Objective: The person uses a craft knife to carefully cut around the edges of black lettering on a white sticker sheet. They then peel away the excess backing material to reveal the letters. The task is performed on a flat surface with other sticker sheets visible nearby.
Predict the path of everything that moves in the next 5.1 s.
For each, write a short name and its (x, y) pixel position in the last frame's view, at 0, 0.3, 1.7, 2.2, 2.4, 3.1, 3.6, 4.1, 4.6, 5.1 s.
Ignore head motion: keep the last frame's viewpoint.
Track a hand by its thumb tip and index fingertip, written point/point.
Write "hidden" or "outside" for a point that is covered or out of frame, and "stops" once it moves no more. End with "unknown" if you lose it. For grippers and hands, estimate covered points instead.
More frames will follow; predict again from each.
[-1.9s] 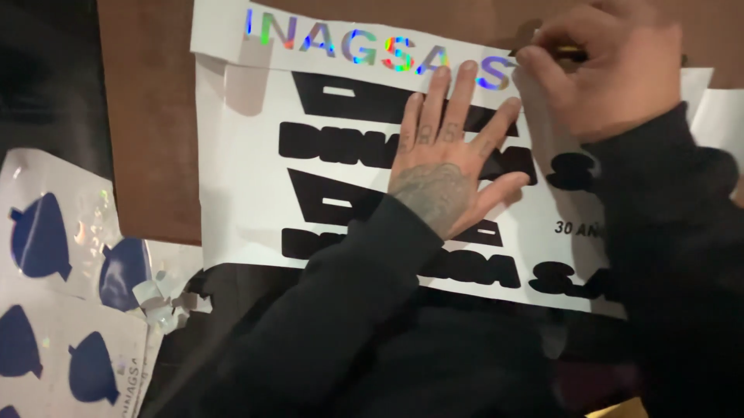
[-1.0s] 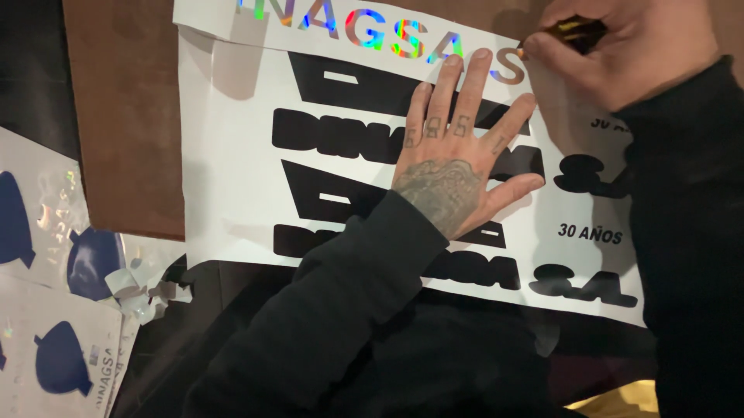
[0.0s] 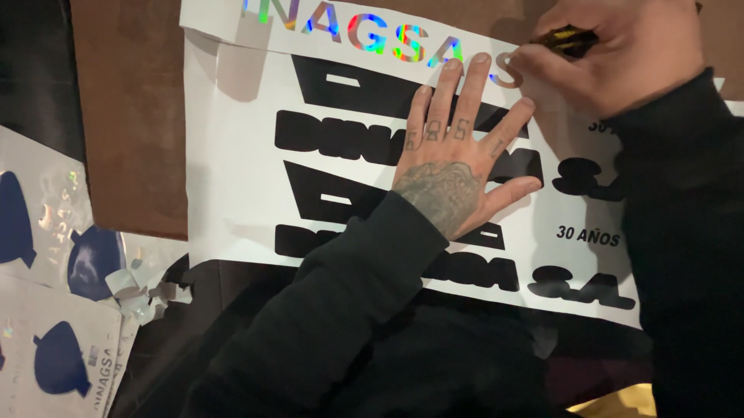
yellow craft knife: (565, 42) (573, 52) (640, 170) (606, 166) (603, 165) (597, 162) (600, 164) (598, 167) (628, 150) (647, 154)
holographic letter S: (503, 71) (506, 75) (589, 206) (570, 188) (568, 187) (569, 184) (570, 184) (574, 184) (574, 188) (608, 187)
left hand: (537, 180)/(529, 101) (536, 179)/(523, 104) (588, 281)/(593, 228) (585, 278)/(587, 225) (583, 279)/(586, 226) (609, 278)/(586, 195) (620, 281)/(584, 193) (625, 276)/(589, 186) (615, 266)/(562, 175) (623, 261)/(593, 178)
right hand: (524, 46)/(545, 31) (532, 61)/(558, 42) (651, 180)/(635, 167) (627, 157)/(613, 154) (622, 155)/(612, 152) (618, 160)/(605, 152) (618, 171)/(607, 155) (625, 173)/(608, 155) (641, 168)/(625, 149) (631, 186)/(668, 176)

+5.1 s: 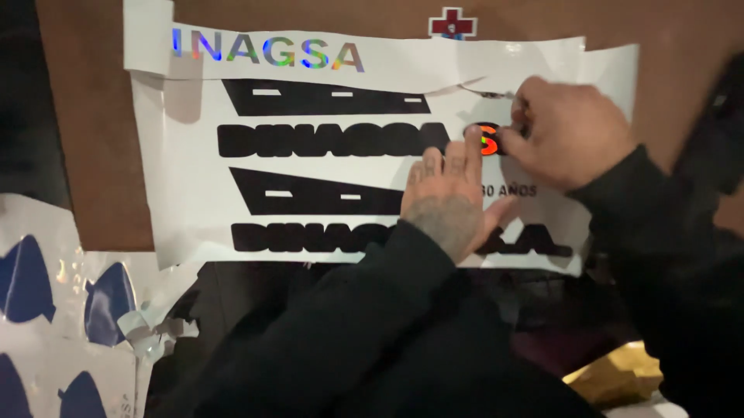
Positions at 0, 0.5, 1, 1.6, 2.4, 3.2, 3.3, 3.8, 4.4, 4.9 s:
yellow craft knife: (514, 102) (555, 221) (525, 209) (499, 115) (429, 51) (511, 100) (509, 122) (486, 145) (467, 140) (464, 140)
holographic letter A: (348, 58) (348, 58) (348, 58) (348, 58) (348, 58) (462, 93) (445, 115) (441, 139) (430, 135) (429, 139)
white sticker sheet with black lettering: (386, 157) (386, 157) (432, 153) (422, 157) (373, 138) stops
white backing strip with curled end: (372, 60) (372, 60) (372, 60) (397, 72) (354, 61) stops
left hand: (514, 193)/(467, 127) outside (428, 306)/(427, 303) (407, 153)/(369, 86) (422, 146)/(387, 77) (412, 173)/(384, 105) (422, 201)/(402, 139) (400, 209)/(393, 155) (432, 218)/(421, 163) (430, 219)/(420, 164)
right hand: (509, 130)/(538, 116) (544, 238)/(531, 224) (514, 236)/(519, 198) (482, 124)/(480, 111) (402, 53)/(417, 46) (495, 121)/(495, 97) (492, 136)/(492, 114) (485, 151)/(483, 130) (476, 148)/(476, 128) (474, 147)/(472, 129)

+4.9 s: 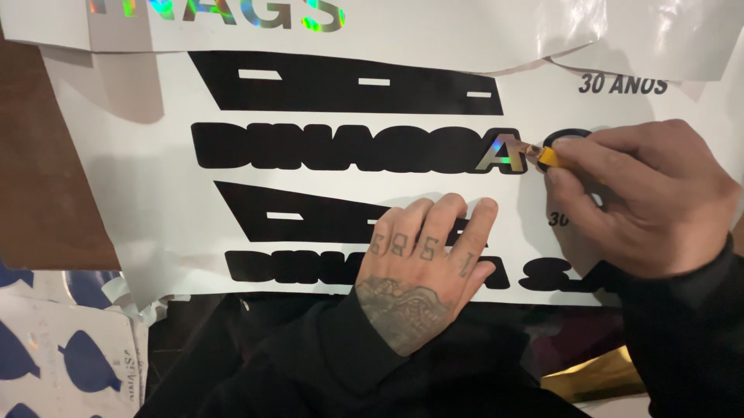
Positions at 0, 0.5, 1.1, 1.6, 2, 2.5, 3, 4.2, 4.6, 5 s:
yellow craft knife: (551, 157) (548, 154) (600, 146) (650, 126) (497, 22) outside outside (616, 77) (518, 139) (504, 134)
holographic letter A: (501, 152) (506, 149) (499, 145) (495, 169) stops
holographic letter S: (323, 12) (323, 12) (323, 12) (323, 12) (323, 12) (323, 12) (378, 14) (501, 117) (467, 174) (460, 173)
left hand: (489, 266)/(488, 198) (545, 251)/(492, 138) (557, 248)/(503, 125) (376, 234)/(343, 173) (429, 142)/(377, 47) (449, 148)/(396, 42) (453, 151)/(398, 41) (415, 188)/(362, 98) (451, 276)/(436, 214) (458, 272)/(439, 210)
right hand: (563, 169)/(570, 147) (563, 168)/(568, 141) (598, 156)/(613, 137) (574, 142)/(637, 107) (477, 2)/(491, 12) outside outside (578, 108)/(582, 60) (530, 139)/(517, 126) (515, 133)/(503, 129)

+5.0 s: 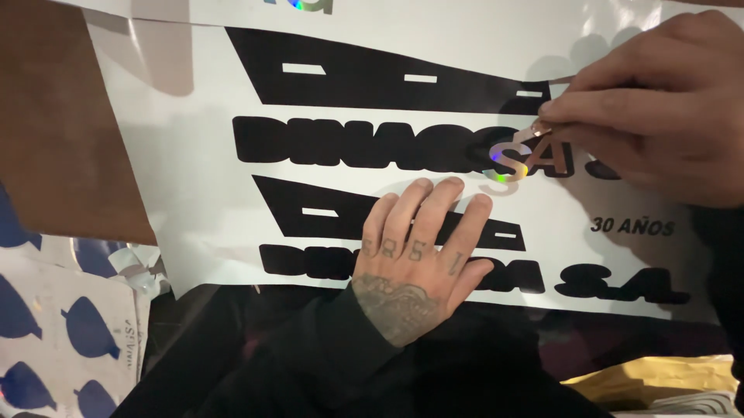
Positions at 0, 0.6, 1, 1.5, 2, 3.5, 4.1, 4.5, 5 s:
yellow craft knife: (556, 125) (544, 123) (545, 124) (540, 125) (540, 126) (585, 121) (519, 21) (491, 9) (491, 13)
holographic letter S: (508, 163) (502, 159) (502, 157) (498, 156) (495, 157) (499, 160) (530, 146) stops
left hand: (494, 264)/(484, 199) (497, 267)/(485, 201) (497, 270)/(485, 203) (497, 269)/(483, 202) (536, 266)/(503, 176) (542, 246)/(479, 148) (445, 126)/(387, 14) (468, 131)/(415, 28) (462, 127)/(419, 30)
right hand: (566, 125)/(556, 119) (559, 117)/(548, 115) (558, 115)/(548, 113) (552, 119)/(545, 114) (549, 122)/(546, 113) (579, 124)/(589, 95) (481, 8)/outside outside outside/(471, 5)

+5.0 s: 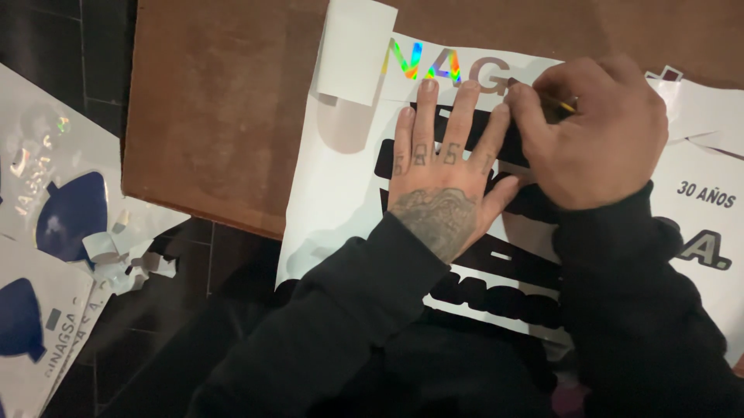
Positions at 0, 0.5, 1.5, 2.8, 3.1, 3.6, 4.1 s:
yellow craft knife: (558, 102) (566, 76) (569, 217) (556, 215) (558, 214) (582, 217) (584, 219)
holographic letter G: (489, 75) (494, 79) (540, 189) (533, 188) stops
left hand: (515, 178)/(501, 103) (526, 180)/(506, 107) (514, 285)/(514, 231) (504, 272)/(534, 200) (506, 273)/(533, 194) (515, 277)/(525, 196) (517, 275)/(514, 183)
right hand: (519, 87)/(544, 95) (529, 63)/(552, 80) (565, 224)/(577, 205) (556, 222)/(569, 206) (556, 220)/(566, 204) (573, 218)/(584, 209) (572, 218)/(585, 212)

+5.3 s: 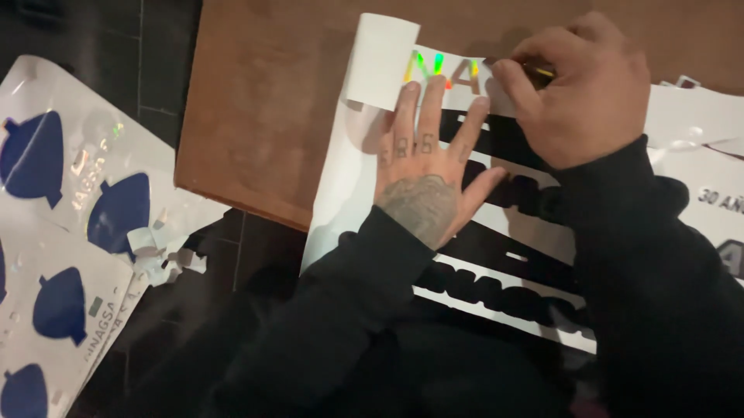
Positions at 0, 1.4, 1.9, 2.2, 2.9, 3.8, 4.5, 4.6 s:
yellow craft knife: (535, 71) (589, 136) (553, 186) (550, 185) (546, 181) (562, 165) (578, 160) (567, 136)
holographic letter A: (466, 75) (541, 134) (514, 184) (513, 184) (510, 178) (516, 176) (514, 183) (514, 183)
left hand: (500, 167)/(479, 96) (475, 192)/(469, 123) (489, 247)/(489, 193) (489, 249)/(488, 193) (496, 252)/(490, 186) (510, 233)/(496, 162) (474, 210)/(460, 148) (447, 170)/(442, 115)
right hand: (509, 61)/(524, 57) (578, 158)/(581, 137) (560, 193)/(561, 172) (553, 190)/(558, 172) (547, 188)/(550, 170) (521, 161)/(558, 154) (538, 178)/(559, 157) (556, 151)/(551, 134)

